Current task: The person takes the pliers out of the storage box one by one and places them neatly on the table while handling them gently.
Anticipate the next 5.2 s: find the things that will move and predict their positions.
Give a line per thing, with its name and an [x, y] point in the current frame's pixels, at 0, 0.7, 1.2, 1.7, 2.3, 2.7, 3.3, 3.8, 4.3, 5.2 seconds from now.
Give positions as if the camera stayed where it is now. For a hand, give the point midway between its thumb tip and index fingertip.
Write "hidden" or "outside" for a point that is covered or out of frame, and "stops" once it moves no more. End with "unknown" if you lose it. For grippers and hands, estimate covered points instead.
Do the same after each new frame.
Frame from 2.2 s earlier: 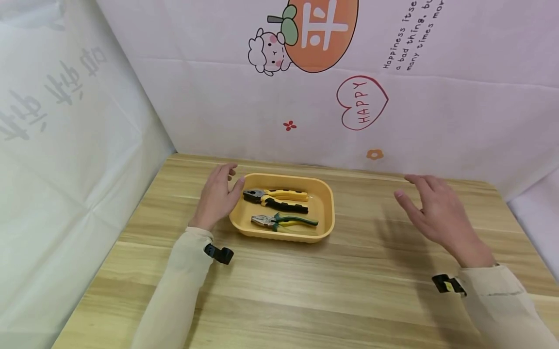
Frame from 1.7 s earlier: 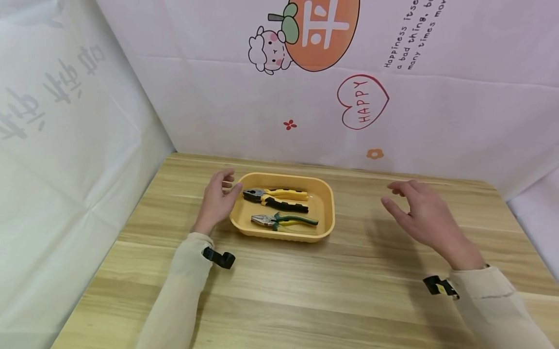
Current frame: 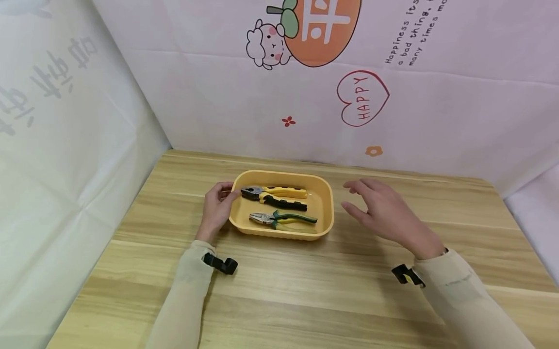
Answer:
right hand: [349, 196] [334, 196] [322, 191] [311, 188] [298, 190] [291, 191] [285, 191] [282, 191] [279, 193] [276, 196]

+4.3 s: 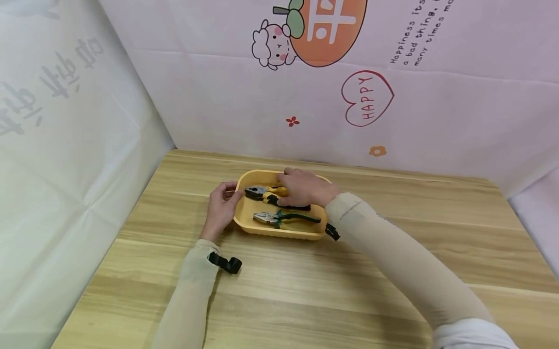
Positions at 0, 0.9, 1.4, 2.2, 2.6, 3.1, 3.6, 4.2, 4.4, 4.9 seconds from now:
yellow and black combination pliers: [274, 195] [274, 195] [274, 195] [274, 196] [275, 196] [277, 189] [278, 187] [282, 184] [287, 182] [303, 180]
right hand: [283, 193] [280, 195] [279, 198] [282, 197] [284, 196] [285, 192] [286, 191] [292, 188] [296, 187] [311, 186]

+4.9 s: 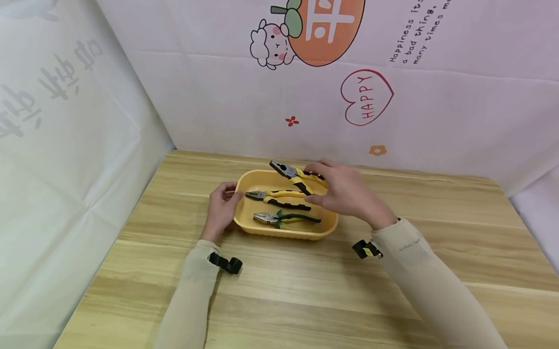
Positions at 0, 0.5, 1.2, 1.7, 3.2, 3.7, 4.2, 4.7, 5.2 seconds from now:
yellow and black combination pliers: [302, 179] [320, 181] [344, 183] [356, 187] [367, 199] [367, 202] stops
right hand: [310, 185] [328, 188] [352, 190] [361, 194] [369, 206] [370, 209] [371, 210] stops

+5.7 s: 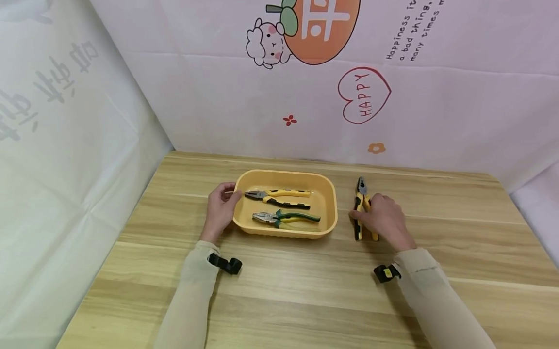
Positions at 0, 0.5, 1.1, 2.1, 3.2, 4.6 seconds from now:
right hand: [367, 215] [365, 216] [364, 216] [364, 215] [364, 197] [330, 198]

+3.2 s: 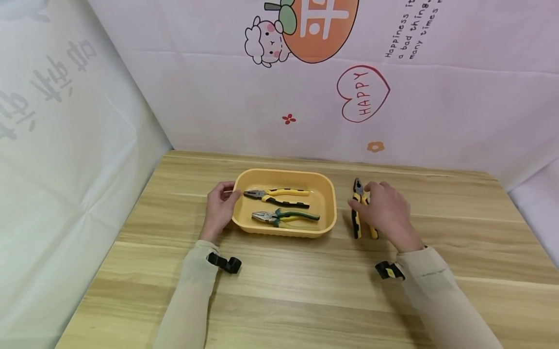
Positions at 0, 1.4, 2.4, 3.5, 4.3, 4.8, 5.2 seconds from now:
right hand: [363, 196] [329, 197] [303, 210] [292, 217] [293, 221] stops

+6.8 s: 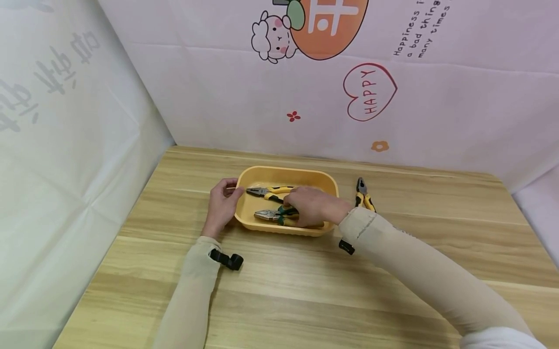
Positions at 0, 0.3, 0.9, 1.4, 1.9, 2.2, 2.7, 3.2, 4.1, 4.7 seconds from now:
green and yellow pliers: [286, 215] [287, 214] [288, 208] [288, 204] [292, 200] [296, 197] [309, 194] [321, 193] [340, 194] [355, 191]
right hand: [295, 216] [296, 217] [295, 212] [296, 209] [301, 205] [306, 202] [318, 200] [330, 199] [349, 200] [361, 198]

